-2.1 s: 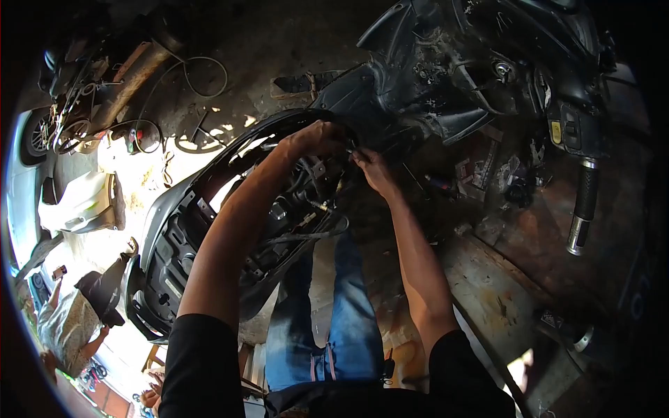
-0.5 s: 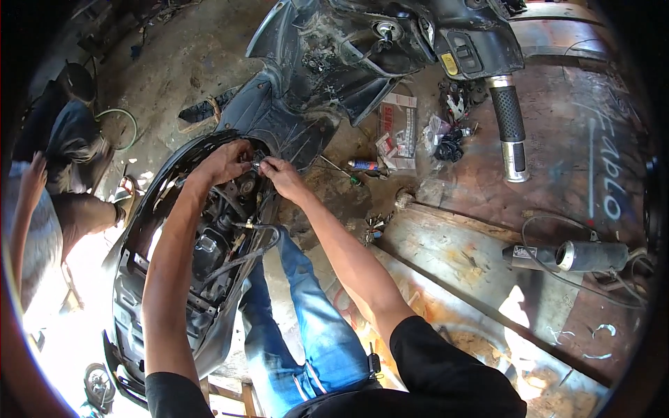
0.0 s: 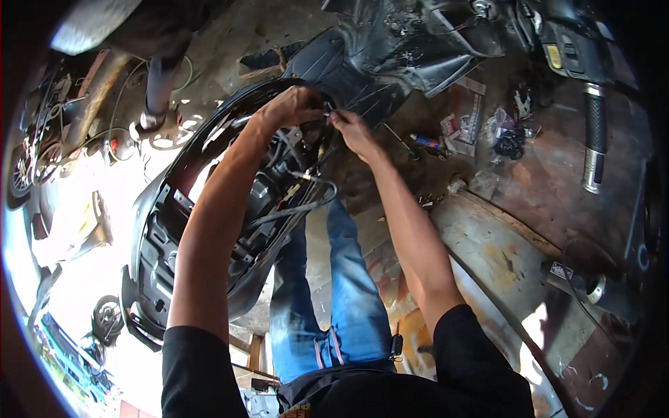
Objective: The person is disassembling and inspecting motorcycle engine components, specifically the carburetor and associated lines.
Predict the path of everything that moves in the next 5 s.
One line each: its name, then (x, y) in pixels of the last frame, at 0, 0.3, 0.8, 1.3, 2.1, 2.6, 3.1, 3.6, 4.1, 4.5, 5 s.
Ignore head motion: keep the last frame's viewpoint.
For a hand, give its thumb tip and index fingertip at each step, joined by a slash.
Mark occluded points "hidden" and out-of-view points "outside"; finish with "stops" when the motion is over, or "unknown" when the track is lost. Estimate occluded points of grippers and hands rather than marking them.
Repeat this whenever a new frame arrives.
left hand: (317, 117)/(320, 103) (319, 113)/(324, 104) (318, 113)/(323, 101) (321, 114)/(324, 105) (314, 109)/(317, 94) stops
right hand: (330, 113)/(328, 122) (331, 112)/(328, 121) (333, 114)/(328, 120) (334, 119)/(332, 128) (329, 113)/(325, 114) (331, 111)/(326, 112) (332, 115)/(326, 114) (330, 115)/(324, 110) stops

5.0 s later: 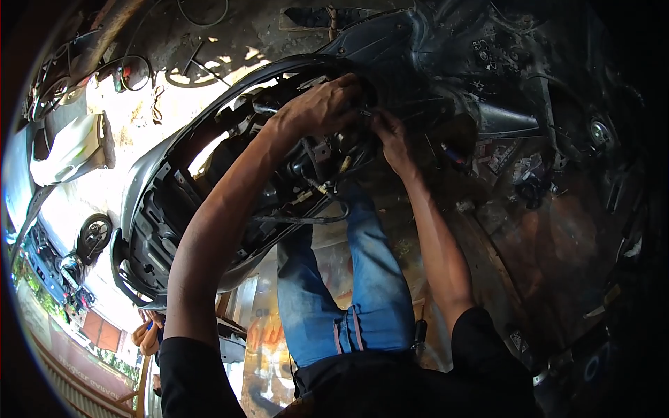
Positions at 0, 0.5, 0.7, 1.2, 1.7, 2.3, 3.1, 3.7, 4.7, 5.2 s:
left hand: (356, 114)/(365, 93) (354, 111)/(362, 86) (357, 105)/(364, 82) (354, 106)/(362, 80) (359, 105)/(363, 84) (363, 110)/(367, 88) (359, 106)/(366, 85) (364, 99)/(367, 86) (361, 113)/(368, 92) (359, 114)/(371, 92)
right hand: (371, 118)/(364, 111) (372, 114)/(364, 108) (373, 111)/(365, 106) (373, 111)/(363, 106) (375, 113)/(367, 108) (374, 105)/(368, 111) (381, 106)/(376, 103) (379, 105)/(375, 106) (384, 102)/(377, 101) (384, 102)/(373, 97)

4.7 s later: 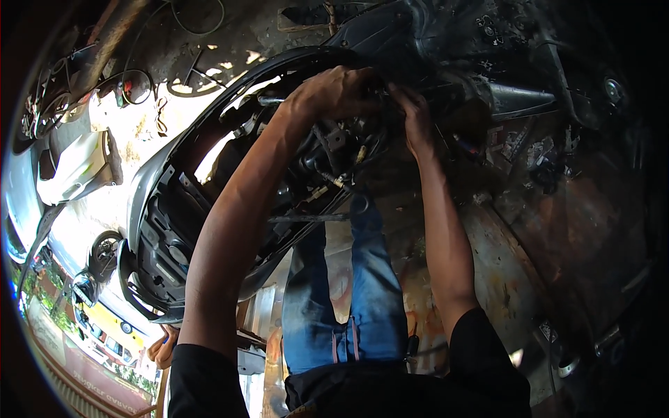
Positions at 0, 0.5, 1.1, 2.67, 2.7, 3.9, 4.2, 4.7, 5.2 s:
metal carburetor: (375, 108) (373, 109) (372, 108) (369, 73) (373, 72) (382, 122) (382, 134) (352, 167) (323, 195)
left hand: (372, 99)/(376, 78) (371, 100)/(380, 78) (372, 98)/(378, 71) (289, 45)/(288, 44) (285, 58)/(285, 54) (375, 176)/(359, 53) (370, 197)/(350, 63) (352, 227)/(331, 107) (330, 245)/(295, 126)
right hand: (394, 86)/(387, 87) (394, 86)/(382, 84) (391, 79)/(382, 79) (356, 94)/(372, 67) (362, 95)/(376, 69) (387, 88)/(381, 84) (374, 92)/(365, 90) (350, 134)/(344, 131) (323, 159)/(317, 152)

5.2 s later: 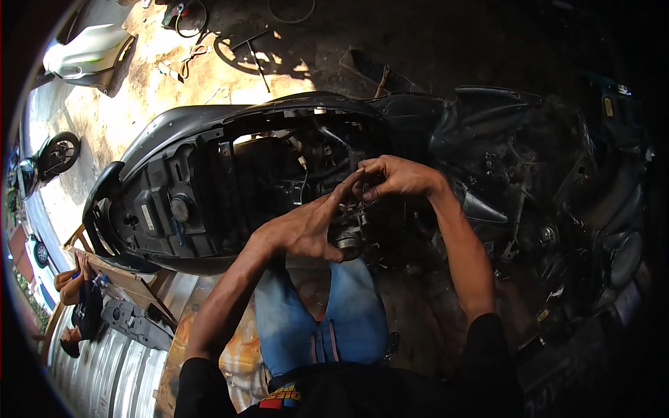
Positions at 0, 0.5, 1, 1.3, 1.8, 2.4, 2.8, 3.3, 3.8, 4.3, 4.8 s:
metal carburetor: (350, 225) (338, 226) (312, 214) (299, 192) (296, 157) (311, 154) (309, 148) (303, 136) (292, 141) (290, 142) (285, 149)
left hand: (341, 259)/(357, 172) (336, 255)/(337, 182) (307, 217)/(309, 189) (294, 183)/(307, 155) (294, 146)/(299, 125) (313, 146)/(313, 142) (311, 130)/(320, 133) (299, 118)/(313, 116) (292, 111)/(300, 124) (280, 149)/(298, 123) (283, 141)/(303, 120)
right hand: (362, 202)/(354, 193) (360, 203)/(355, 197) (354, 195)/(353, 183) (385, 131)/(380, 128) (355, 157)/(347, 166) (333, 197)/(332, 181) (332, 194)/(331, 188) (318, 185)/(320, 177) (322, 166)/(327, 159) (322, 172)/(323, 159) (321, 180)/(320, 165)

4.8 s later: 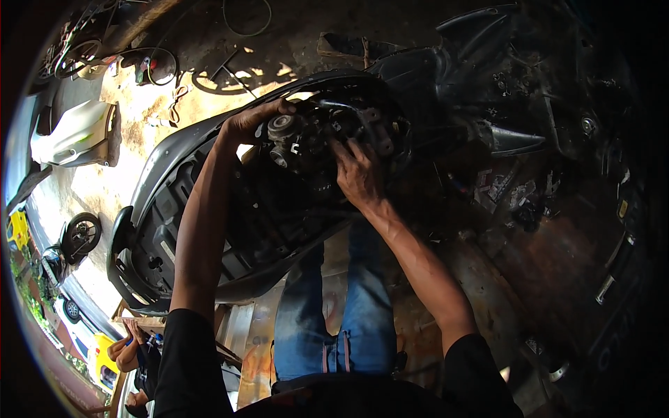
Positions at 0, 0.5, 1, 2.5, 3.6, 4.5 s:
metal carburetor: (290, 136) (288, 149) (289, 144) (282, 112) (309, 137) (318, 137)
left hand: (284, 128)/(298, 102) (290, 129)/(301, 128) (282, 132)/(304, 128) (282, 122)/(290, 92) (289, 124)/(302, 113) (302, 118)/(292, 130)
right hand: (340, 157)/(332, 140) (326, 159)/(325, 150) (325, 158)/(329, 150) (339, 124)/(338, 114) (344, 163)/(335, 145) (350, 150)/(339, 127)

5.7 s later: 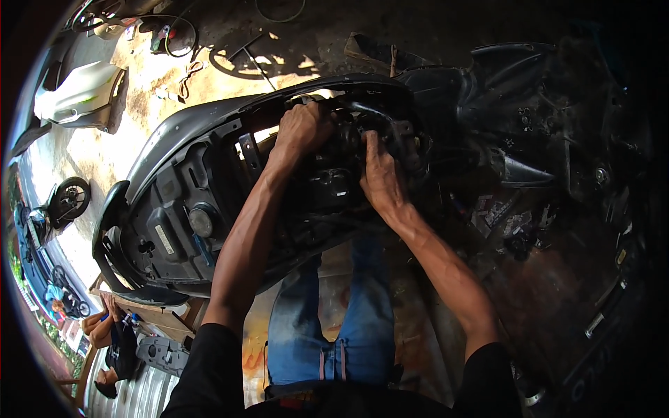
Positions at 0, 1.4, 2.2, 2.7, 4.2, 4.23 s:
right hand: (372, 163)/(369, 130) (365, 166)/(358, 150) (365, 158)/(375, 157) (364, 148)/(374, 147) (334, 163)/(349, 122) (336, 162)/(350, 122)

